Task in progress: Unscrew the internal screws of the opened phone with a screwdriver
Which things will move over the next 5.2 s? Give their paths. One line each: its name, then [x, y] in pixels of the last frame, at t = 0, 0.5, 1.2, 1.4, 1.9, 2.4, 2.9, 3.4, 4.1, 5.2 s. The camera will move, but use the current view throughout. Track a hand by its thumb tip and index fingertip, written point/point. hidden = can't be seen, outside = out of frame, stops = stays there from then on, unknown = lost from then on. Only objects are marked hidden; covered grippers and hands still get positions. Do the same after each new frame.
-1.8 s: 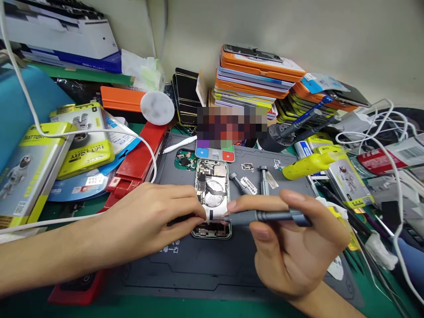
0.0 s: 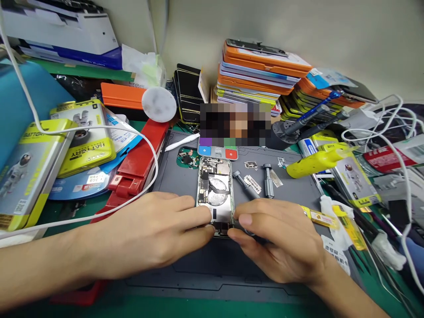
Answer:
gray precision screwdriver: [244, 229] [249, 224] [254, 222] [274, 212] [262, 205] [270, 201] [268, 205] [259, 210] [241, 217] [231, 222]
left hand: [204, 230]/[202, 233] [203, 230]/[206, 231] [201, 233]/[203, 234] [200, 236]/[205, 235] [200, 237]/[205, 235] [199, 300]/[217, 283] [217, 273]/[227, 259] [200, 275]/[208, 269] [202, 272]/[211, 266] [210, 254]/[212, 262]
right hand: [236, 229]/[241, 219] [261, 227]/[238, 209] [242, 222]/[238, 204] [260, 208]/[266, 189] [255, 204]/[261, 180] [253, 203]/[276, 170] [259, 209]/[272, 179] [245, 215]/[258, 192] [229, 218]/[233, 202] [226, 233]/[221, 204]

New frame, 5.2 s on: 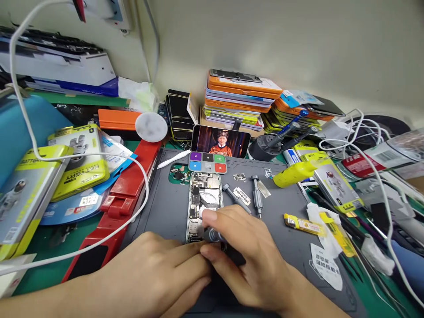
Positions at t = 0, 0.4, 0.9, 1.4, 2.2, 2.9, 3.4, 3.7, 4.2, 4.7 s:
gray precision screwdriver: [214, 235] [264, 205] [250, 217] [248, 208] [256, 224] [252, 208] [244, 203] [256, 200] [236, 229] [226, 238]
left hand: [199, 271]/[202, 280] [213, 241]/[207, 246] [211, 239]/[205, 246] [210, 237]/[206, 241] [210, 227]/[203, 237] [209, 226]/[211, 234] [214, 230]/[214, 238] [211, 229]/[207, 247] [203, 287]/[184, 304] [203, 289]/[180, 306]
right hand: [210, 247]/[203, 218] [263, 207]/[279, 172] [242, 219]/[259, 183] [245, 206]/[252, 178] [243, 225]/[270, 196] [246, 210]/[259, 180] [245, 200]/[247, 175] [258, 198]/[262, 166] [228, 241]/[229, 217] [224, 243]/[220, 222]

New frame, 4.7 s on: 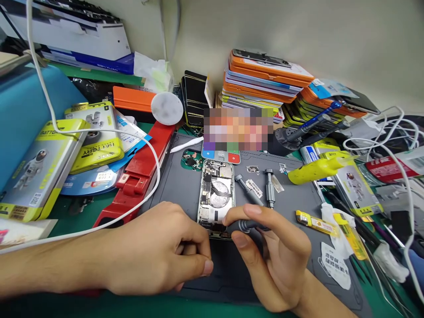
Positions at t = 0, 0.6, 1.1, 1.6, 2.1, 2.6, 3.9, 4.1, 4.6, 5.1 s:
gray precision screwdriver: [244, 227] [238, 229] [241, 230] [278, 201] [313, 173] [279, 128] [291, 182] [277, 189] [283, 190] [290, 191]
left hand: [215, 271]/[192, 283] [220, 238]/[204, 253] [224, 215]/[207, 231] [225, 205]/[207, 222] [217, 186]/[190, 211] [220, 188]/[191, 212] [218, 194]/[182, 216] [209, 188]/[183, 215] [225, 215]/[217, 223] [226, 220]/[221, 228]
right hand: [239, 232]/[241, 211] [265, 239]/[239, 214] [247, 235]/[234, 212] [224, 253]/[216, 235] [321, 163]/[323, 123] [275, 119]/[279, 106] [301, 177]/[285, 159] [272, 192]/[272, 172] [255, 204]/[255, 181] [307, 180]/[300, 159]

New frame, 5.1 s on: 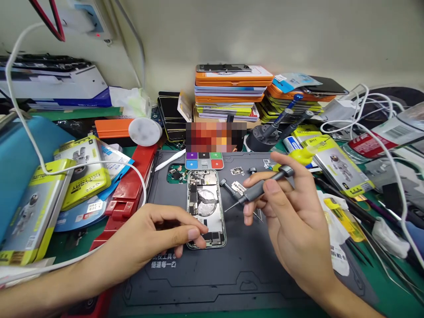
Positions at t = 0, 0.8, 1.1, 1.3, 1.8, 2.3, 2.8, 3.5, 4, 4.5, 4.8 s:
gray precision screwdriver: [260, 188] [250, 191] [249, 192] [248, 191] [246, 191] [246, 192] [247, 191] [241, 194] [233, 204] stops
left hand: [206, 227]/[206, 235] [204, 221]/[208, 235] [200, 213]/[205, 232] [200, 212]/[201, 237] [200, 212]/[194, 241] [201, 216]/[196, 243] [200, 215]/[197, 244] [206, 245]/[208, 251] [205, 242]/[210, 248] stops
right hand: [267, 177]/[267, 156] [255, 179]/[253, 162] [254, 180]/[250, 162] [251, 183]/[250, 161] [248, 186]/[247, 162] [248, 186]/[246, 163] [251, 185]/[248, 162] [245, 190]/[240, 160] [236, 197]/[230, 169] stops

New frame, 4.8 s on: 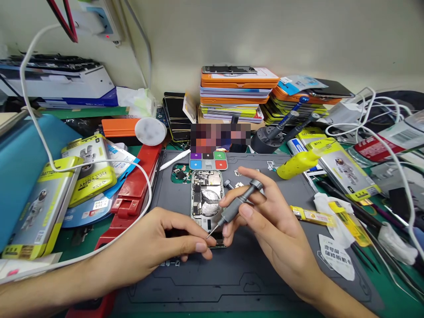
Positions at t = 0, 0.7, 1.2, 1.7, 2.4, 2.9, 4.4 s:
left hand: [212, 243]/[216, 248] [212, 238]/[217, 245] [211, 239]/[216, 238] [213, 235]/[217, 233] [209, 236]/[216, 239] [210, 236]/[215, 239] [209, 230]/[217, 234]

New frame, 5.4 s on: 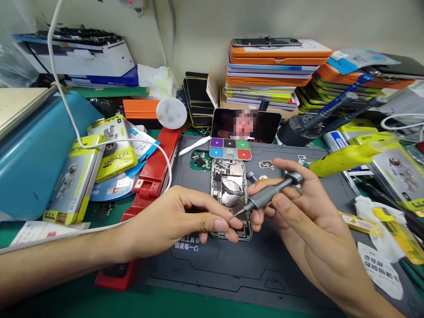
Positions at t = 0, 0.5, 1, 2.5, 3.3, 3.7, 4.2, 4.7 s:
gray precision screwdriver: [266, 194] [280, 194] [276, 225] [264, 225] [259, 225] [309, 179] [306, 196] [306, 175]
left hand: [237, 224]/[245, 226] [230, 211]/[239, 212] [221, 205]/[228, 214] [220, 203]/[225, 214] [222, 204]/[226, 217] [221, 195]/[227, 214] [229, 197]/[225, 218] [230, 200]/[227, 220]
right hand: [273, 188]/[266, 162] [284, 185]/[281, 155] [275, 222]/[266, 212] [288, 235]/[262, 210] [271, 232]/[256, 212] [307, 171]/[332, 132] [299, 178]/[297, 173] [280, 178]/[282, 175]

